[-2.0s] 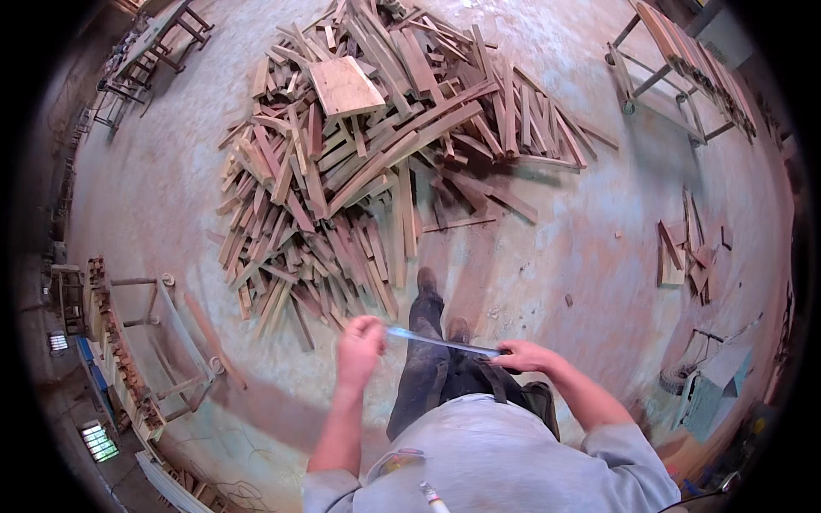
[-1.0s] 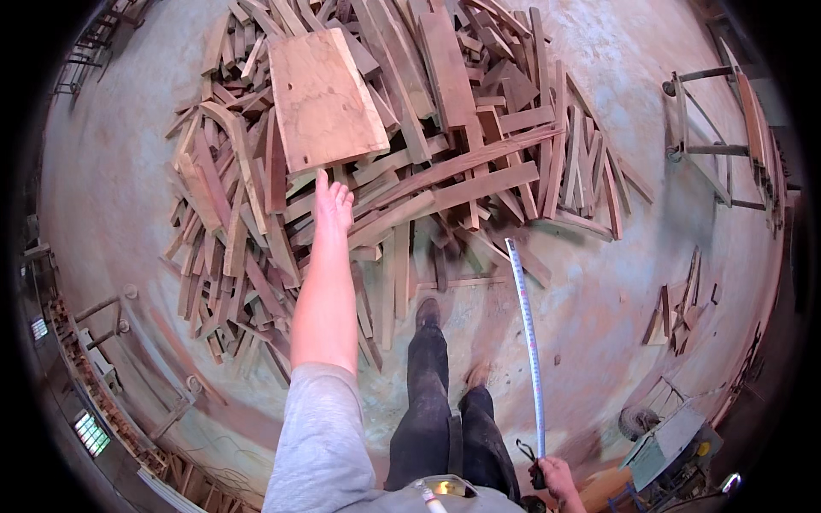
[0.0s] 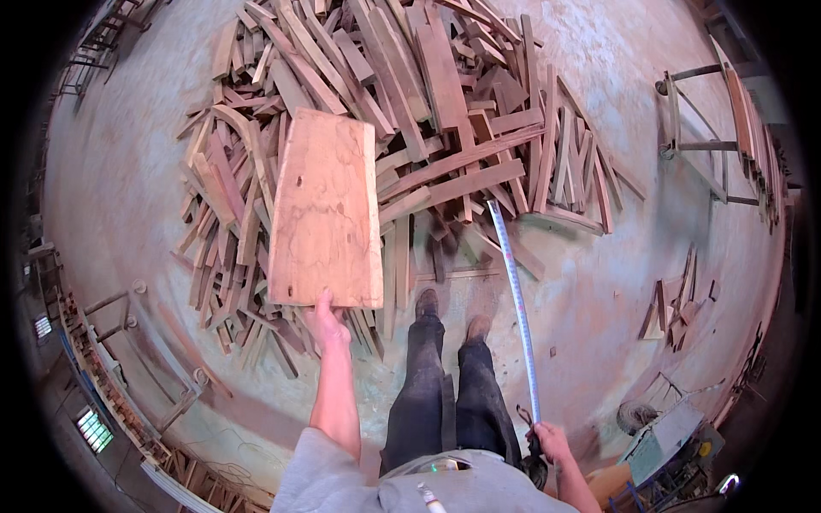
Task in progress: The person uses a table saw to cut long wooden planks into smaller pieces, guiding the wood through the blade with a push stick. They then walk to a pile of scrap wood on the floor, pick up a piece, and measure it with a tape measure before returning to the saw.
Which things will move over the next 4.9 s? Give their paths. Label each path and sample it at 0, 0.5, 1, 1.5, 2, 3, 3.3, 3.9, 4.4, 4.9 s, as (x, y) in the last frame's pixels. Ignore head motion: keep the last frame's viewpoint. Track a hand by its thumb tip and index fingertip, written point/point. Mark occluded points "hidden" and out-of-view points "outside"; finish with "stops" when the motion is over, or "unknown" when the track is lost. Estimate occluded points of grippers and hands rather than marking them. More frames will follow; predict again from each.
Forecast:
black and orange tape measure: (538, 445) (560, 413) (555, 413) (482, 422) (431, 394) (563, 387) (575, 386) (555, 414) (548, 424) (549, 359)
wide wooden slab: (326, 212) (305, 268) (423, 321) (424, 321) (417, 325) (410, 337) (401, 334) (400, 312) (445, 371) (528, 453)
left hand: (325, 292)/(317, 285) (296, 305)/(283, 304) (391, 359)/(398, 342) (407, 375)/(413, 363) (412, 378)/(414, 365) (402, 353)/(405, 336) (379, 341)/(377, 324) (361, 302)/(375, 281) (349, 358)/(333, 332) outside/(317, 485)
right hand: (536, 428)/(528, 437) (561, 395)/(554, 403) (553, 395)/(546, 403) (472, 398)/(467, 409) (428, 369)/(420, 382) (556, 361)/(548, 371) (567, 363)/(563, 375) (556, 388)/(547, 396) (558, 401)/(547, 406) (561, 336)/(554, 346)

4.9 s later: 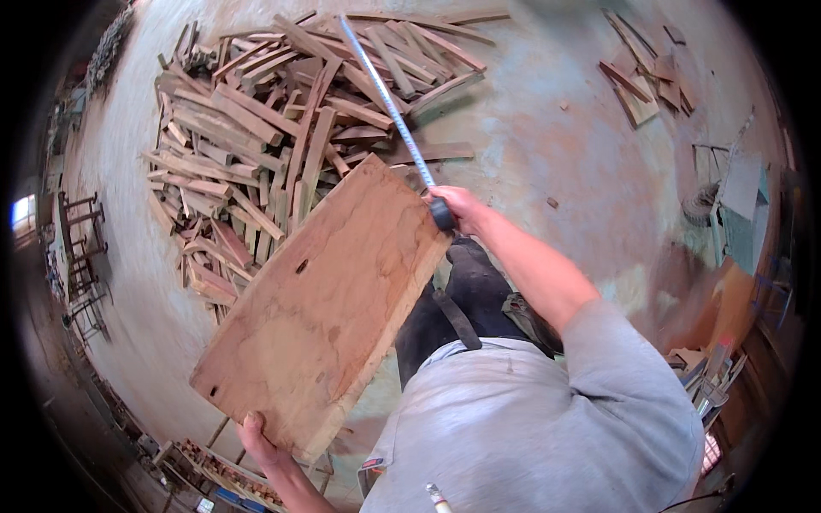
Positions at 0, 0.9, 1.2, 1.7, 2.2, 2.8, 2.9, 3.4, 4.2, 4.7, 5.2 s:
black and orange tape measure: (441, 214) (577, 447) (573, 481) (560, 504) (521, 512) (538, 510) (538, 510) outside outside outside outside
wide wooden slab: (323, 305) (486, 362) (527, 414) (562, 482) (570, 499) outside outside outside outside (590, 508) outside
left hand: (250, 412)/(248, 396) (335, 298)/(354, 292) (353, 303)/(370, 292) (528, 439)/(537, 418) (609, 460)/(612, 442) (652, 493)/(652, 488) (649, 496)/(648, 492) (613, 511)/outside (605, 500)/(599, 494) (607, 493)/(602, 492) (593, 494)/(589, 494)
right hand: (432, 188)/(430, 201) (595, 419)/(575, 426) (594, 465)/(579, 467) (577, 502)/(571, 501) (533, 512)/(531, 510) (548, 510)/(548, 507) (546, 510)/(546, 508) outside outside outside/(563, 512) (564, 512)/(565, 511)

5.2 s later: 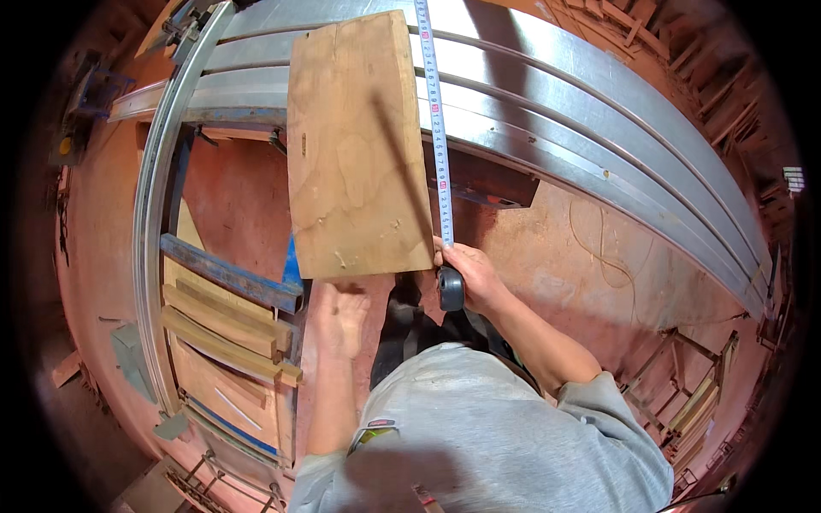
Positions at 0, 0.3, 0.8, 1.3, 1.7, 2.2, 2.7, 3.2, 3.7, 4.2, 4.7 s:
black and orange tape measure: (450, 287) (467, 285) (523, 293) (517, 300) (490, 276) (492, 308) (485, 326) (528, 180) (548, 66) hidden hidden
wide wooden slab: (359, 147) (355, 144) (321, 113) (306, 112) stops
left hand: (326, 280)/(338, 290) (380, 256)/(386, 245) (322, 206)/(329, 198) (406, 257)/(412, 251) (374, 321)/(370, 312) (414, 382)/(411, 377) (450, 426)/(449, 423) (461, 436)/(464, 432) (478, 405)/(479, 402) (486, 408)/(488, 404) (493, 414)/(496, 409)
right hand: (447, 244)/(437, 263) (461, 243)/(450, 258) (520, 259)/(512, 273) (511, 265)/(507, 278) (472, 251)/(472, 264) (466, 288)/(470, 298) (459, 307)/(465, 318) (505, 156)/(502, 157) (526, 46)/(542, 62) (500, 78)/(513, 95) (487, 80)/(500, 97)

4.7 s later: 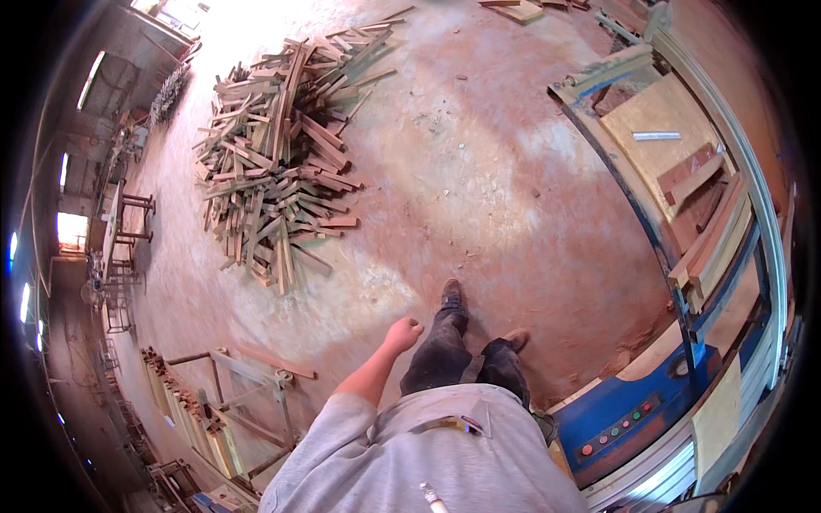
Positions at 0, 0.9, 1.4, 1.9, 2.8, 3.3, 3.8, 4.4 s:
black and orange tape measure: hidden (399, 219) (408, 90) (377, 44) (394, 24) (339, 75) (319, 78) (318, 86)
short reddish wood strip: hidden hidden hidden hidden (280, 118) (280, 118) (286, 131) (304, 107)
left hand: (421, 328)/(417, 327) (392, 221)/(397, 213) (303, 139)/(303, 138) (282, 122)/(283, 127) (375, 69)/(382, 71) (318, 129)/(322, 133) (291, 143)/(292, 142) (326, 118)/(330, 119)
right hand: (643, 494)/(631, 495) (387, 232)/(393, 200) (414, 113)/(423, 118) (388, 60)/(397, 65) (389, 34)/(398, 31) (333, 78)/(337, 80) (311, 81)/(315, 83) (308, 90)/(312, 92)

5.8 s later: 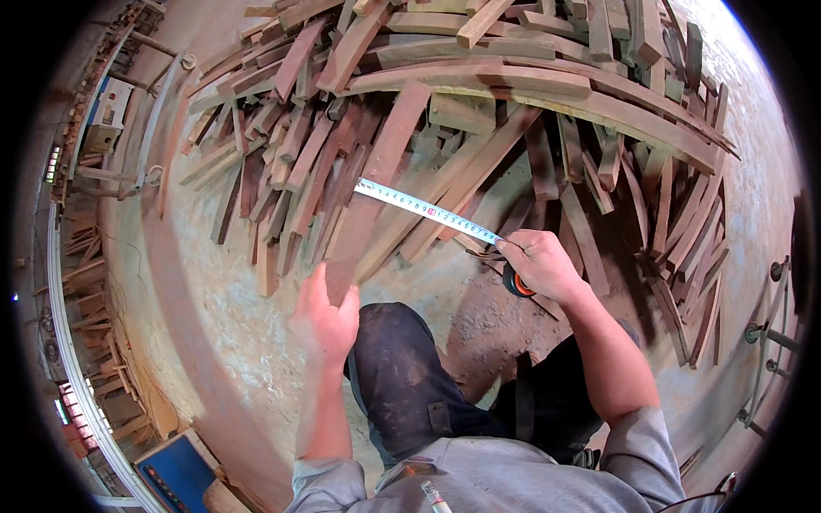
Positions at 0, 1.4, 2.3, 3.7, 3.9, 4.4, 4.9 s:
black and orange tape measure: (518, 278) (510, 278) (434, 311) (401, 347) (404, 349) (482, 267) (509, 273)
short reddish wood strip: (376, 190) (269, 294) (242, 283) (187, 230) (200, 228) (268, 336) (312, 402)
left hand: (350, 288)/(322, 264) (297, 336)/(314, 329) (314, 342)/(318, 332) (269, 241)/(295, 226) (270, 243)/(297, 228) (314, 345)/(316, 348) (337, 399)/(341, 401)
right hand: (501, 247)/(513, 257) (495, 244)/(507, 258) (411, 270)/(412, 285) (374, 310)/(375, 327) (376, 310)/(378, 327) (468, 215)/(461, 228) (499, 227)/(492, 238)

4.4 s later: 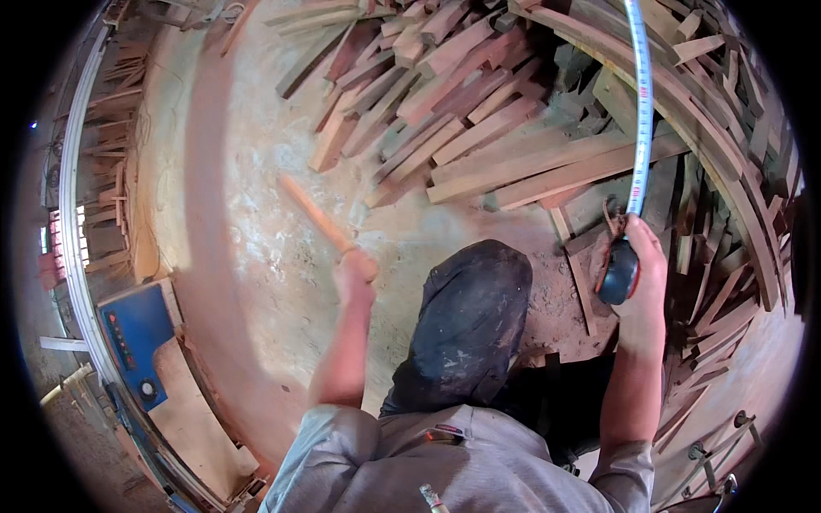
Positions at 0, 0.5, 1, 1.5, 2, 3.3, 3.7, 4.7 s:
black and orange tape measure: (617, 271) (623, 286) (612, 296) (590, 306) (565, 315) (594, 507) outside (654, 434)
short reddish wood strip: (323, 224) (318, 302) (357, 298) stops
short tan wood strip: (414, 163) (414, 163) (414, 163) (420, 153) (379, 188) (489, 129) (490, 127) (459, 157)
left hand: (355, 248)/(355, 251) (339, 306)/(342, 309) (375, 229)/(354, 214) (385, 196)/(371, 189) (368, 244)/(374, 241) (458, 153)/(446, 137) (462, 158)/(450, 148) (397, 198)/(412, 198)
right hand: (632, 216)/(616, 223) (636, 240)/(623, 245) (621, 252)/(609, 259) (595, 263)/(587, 283) (562, 272)/(556, 288) outside/(606, 510) outside (692, 412)/(673, 417)

